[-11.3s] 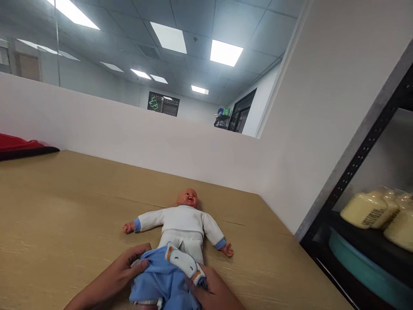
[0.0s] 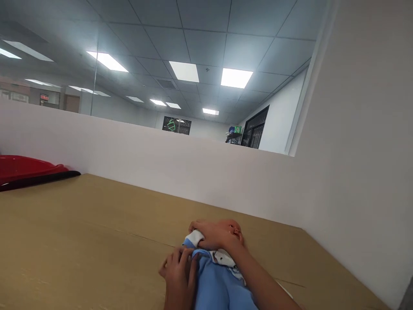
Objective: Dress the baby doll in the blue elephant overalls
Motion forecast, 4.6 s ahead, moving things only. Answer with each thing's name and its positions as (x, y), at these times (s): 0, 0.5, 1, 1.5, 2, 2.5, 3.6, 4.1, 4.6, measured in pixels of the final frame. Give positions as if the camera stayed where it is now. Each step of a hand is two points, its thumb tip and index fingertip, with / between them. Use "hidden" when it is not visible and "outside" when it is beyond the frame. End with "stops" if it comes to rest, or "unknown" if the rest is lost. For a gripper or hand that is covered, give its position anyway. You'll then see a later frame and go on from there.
baby doll in white shirt: (220, 261) (220, 264) (220, 267) (220, 268) (222, 270) (220, 274) (217, 279) (224, 278) (225, 277)
blue elephant overalls: (219, 286) (214, 289) (213, 292) (213, 290) (212, 290) hidden outside outside outside
left hand: (193, 256)/(195, 253) (187, 241)/(188, 248) (195, 250)/(191, 248) (177, 259)/(174, 256) (191, 259)/(191, 250) (173, 252)/(166, 253) (197, 281)/(196, 286) (210, 264)/(216, 260) (263, 301)/(265, 304)
right hand: (201, 246)/(190, 234) (199, 255)/(194, 247) (197, 237)/(198, 245) (217, 242)/(215, 243) (194, 242)/(204, 247) unknown

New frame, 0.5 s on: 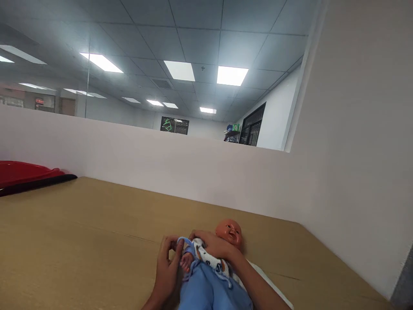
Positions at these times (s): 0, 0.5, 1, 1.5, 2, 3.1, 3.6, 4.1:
baby doll in white shirt: (216, 261) (216, 264) (216, 265) (218, 267) (216, 271) (214, 276) (220, 275) (221, 274)
blue elephant overalls: (210, 285) (210, 288) (210, 287) (209, 287) hidden outside outside outside
left hand: (183, 240)/(184, 247) (191, 248)/(188, 246) (172, 257)/(170, 254) (186, 257)/(186, 248) (169, 251)/(162, 252) (192, 278)/(192, 283) (206, 261)/(211, 257) (258, 295)/(260, 298)
right hand: (196, 253)/(191, 245) (193, 235)/(195, 243) (214, 240)/(212, 240) (191, 240)/(201, 245) unknown

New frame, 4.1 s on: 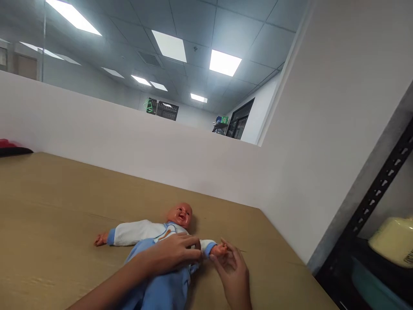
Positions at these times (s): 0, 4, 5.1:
blue elephant overalls: (161, 277) (154, 275) (151, 273)
left hand: (197, 260)/(199, 263) (178, 225)/(179, 223) (141, 235)/(138, 246)
right hand: (212, 255)/(219, 242) (190, 273)/(187, 248) (189, 260)/(185, 259)

